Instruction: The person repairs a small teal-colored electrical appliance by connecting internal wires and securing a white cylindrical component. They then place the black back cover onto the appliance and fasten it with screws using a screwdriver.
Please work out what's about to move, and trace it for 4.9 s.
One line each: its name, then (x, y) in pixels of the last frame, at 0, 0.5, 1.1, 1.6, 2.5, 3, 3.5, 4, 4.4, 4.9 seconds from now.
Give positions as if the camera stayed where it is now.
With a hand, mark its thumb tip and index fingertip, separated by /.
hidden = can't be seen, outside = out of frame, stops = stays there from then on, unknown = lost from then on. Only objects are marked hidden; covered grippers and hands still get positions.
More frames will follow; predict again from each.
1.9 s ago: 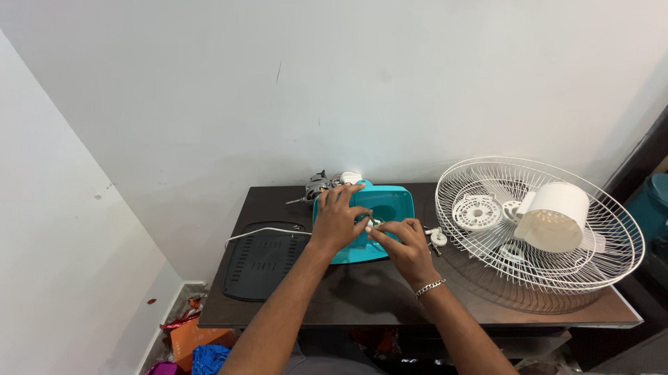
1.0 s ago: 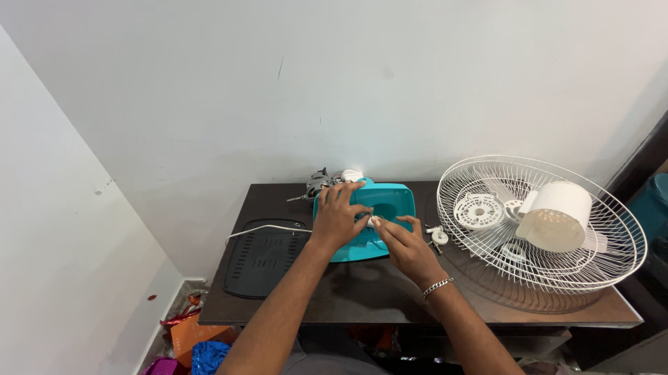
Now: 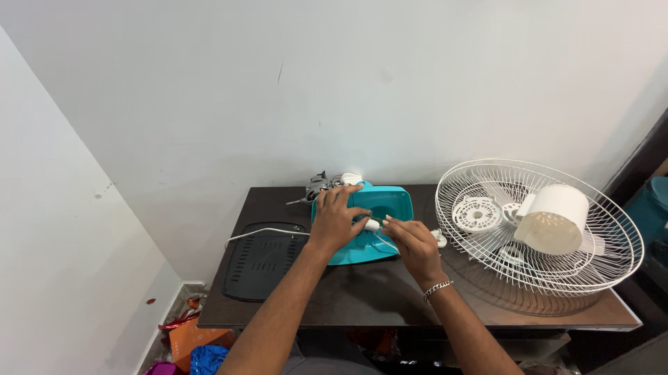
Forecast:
right hand: (386, 234)/(385, 222) (382, 239)/(379, 226) (381, 238)/(369, 226) (376, 238)/(372, 234) (376, 241)/(367, 234) (379, 237)/(376, 236) (379, 245)/(366, 236) (367, 241)/(376, 240) (377, 244)/(367, 232) (380, 241)/(376, 235)

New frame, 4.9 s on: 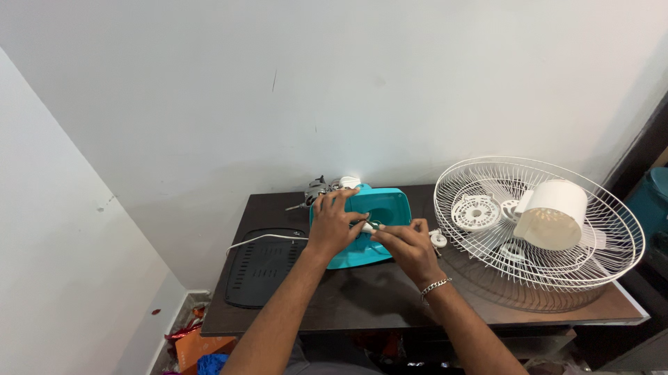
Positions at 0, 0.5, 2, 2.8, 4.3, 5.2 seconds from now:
left hand: (365, 225)/(362, 220) (365, 226)/(365, 219) (364, 224)/(363, 220) (366, 224)/(364, 220) (368, 222)/(367, 202) (332, 214)/(334, 206)
right hand: (378, 241)/(374, 236) (377, 240)/(365, 228) (377, 246)/(367, 238) (385, 240)/(368, 228) (386, 232)/(386, 222) (392, 231)/(398, 234)

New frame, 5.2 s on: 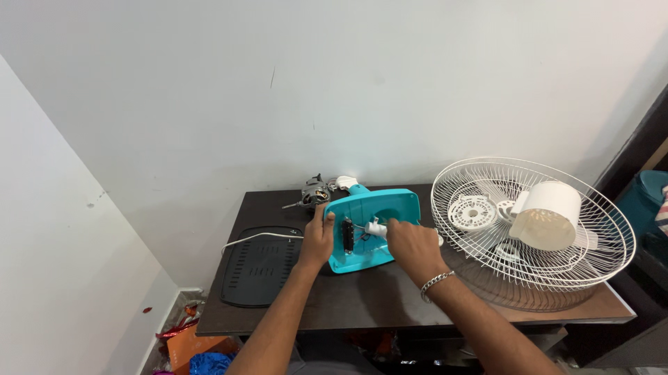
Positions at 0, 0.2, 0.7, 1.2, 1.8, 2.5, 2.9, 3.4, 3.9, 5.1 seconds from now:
black vented back cover: (261, 267) (261, 267) (261, 267) (261, 267) (261, 267) (261, 267) (260, 263) (254, 282) stops
green-handled screwdriver: (385, 222) (386, 222) (388, 225) (384, 223) (388, 223) hidden hidden hidden hidden (365, 265)
left hand: (332, 212)/(333, 205) (332, 211)/(334, 205) (331, 212)/(333, 207) (337, 212)/(336, 209) (340, 212)/(337, 208) (272, 219)/(257, 221) (249, 261)/(216, 253) (245, 279)/(222, 255) (273, 258)/(261, 249) (293, 247)/(288, 237)
right hand: (391, 230)/(396, 233) (390, 229)/(401, 237) (389, 229)/(395, 233) (389, 231)/(395, 237) (394, 226)/(387, 232) (419, 219)/(398, 196) (520, 292)/(492, 246) (518, 240)/(496, 196) (533, 294)/(517, 265) (369, 272)/(364, 264)

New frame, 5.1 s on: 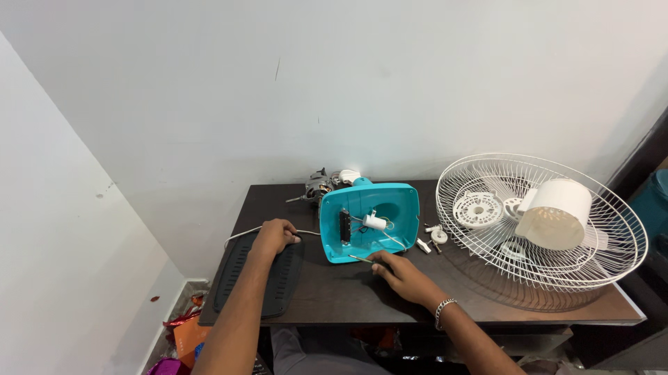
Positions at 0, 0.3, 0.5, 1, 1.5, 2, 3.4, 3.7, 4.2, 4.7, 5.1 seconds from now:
green-handled screwdriver: (371, 261) (372, 263) (371, 264) (372, 265) (396, 252) (411, 267) (413, 250) (413, 249) (421, 244) (444, 235) (444, 244)
left hand: (298, 242)/(294, 232) (297, 240)/(293, 232) (297, 239)/(294, 232) (289, 240)/(291, 236) (307, 223)/(305, 223) (399, 264)/(401, 254) (288, 240)/(280, 234) (297, 231)/(288, 235) (291, 231)/(287, 235) (310, 246)/(308, 249) (419, 270)/(411, 267)
right hand: (374, 269)/(369, 261) (374, 269)/(370, 262) (374, 269)/(370, 263) (374, 269)/(369, 263) (395, 246)/(387, 252) (411, 253)/(401, 255) (411, 254)/(414, 245) (412, 255)/(414, 246) (419, 248)/(419, 239) (437, 234)/(437, 237) (435, 243)/(438, 245)

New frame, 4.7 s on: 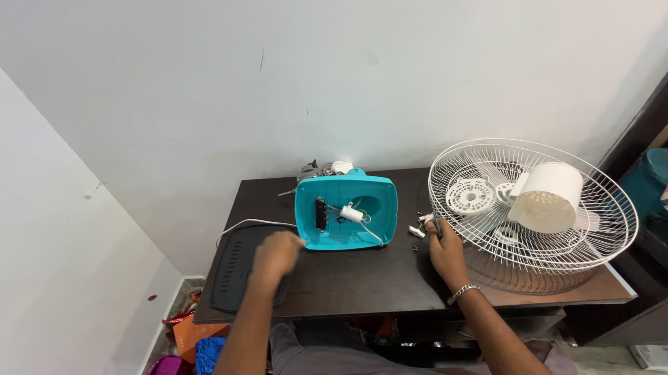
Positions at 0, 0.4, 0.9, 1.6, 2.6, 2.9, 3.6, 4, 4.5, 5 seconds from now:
teal fan base with motor: (347, 213) (347, 213) (347, 213) (347, 213) (347, 213) (347, 213) (347, 213) (347, 213) (335, 213) (323, 202)
black vented back cover: (252, 269) (252, 269) (252, 269) (252, 269) (247, 274) (217, 285) (238, 296) stops
green-handled screwdriver: (436, 225) (436, 233) (429, 238) (429, 241) (429, 239) (431, 239) (432, 243) (399, 248) (378, 236) (385, 220)
left hand: (302, 241)/(301, 244) (412, 260)/(404, 258) (410, 246)/(403, 244) (300, 230)/(293, 208) (226, 275)/(217, 282) (188, 284)/(188, 287) (211, 278)/(203, 270) (268, 240)/(253, 222) (296, 218)/(296, 218) (287, 210)/(289, 215)
right hand: (429, 224)/(430, 227) (428, 233)/(431, 235) (422, 240)/(426, 239) (420, 242)/(424, 241) (420, 242)/(423, 241) (422, 239)/(425, 240) (425, 244)/(421, 241) (390, 254)/(395, 244) (379, 243)/(381, 233) (384, 223)/(378, 211)

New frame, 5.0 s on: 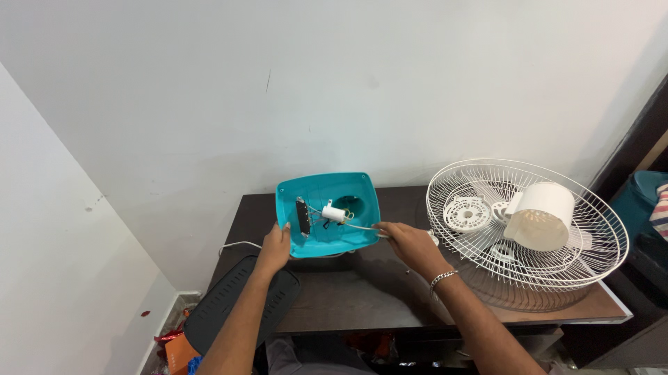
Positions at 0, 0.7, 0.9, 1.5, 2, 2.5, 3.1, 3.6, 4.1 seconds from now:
teal fan base with motor: (328, 215) (334, 219) (337, 223) (342, 229) stops
black vented back cover: (241, 307) (241, 307) (241, 307) (241, 307) (238, 306) (259, 257) (354, 248) (347, 240) (344, 235)
green-handled screwdriver: (386, 234) (398, 215) (399, 217) (415, 220) (399, 236) (368, 277) (416, 227) stops
left hand: (289, 222)/(291, 227) (295, 230)/(295, 229) (298, 234)/(297, 227) (256, 278)/(235, 243) (194, 298)/(191, 294) (197, 245)/(202, 238) (306, 257)/(296, 231) (304, 242)/(300, 235) (300, 237)/(293, 228)
right hand: (385, 237)/(379, 225) (389, 217)/(393, 211) (391, 219)/(394, 214) (403, 224)/(407, 221) (388, 233)/(385, 240) (361, 257)/(347, 283) (396, 230)/(391, 226) (390, 231)/(394, 216) (391, 226)/(395, 216)

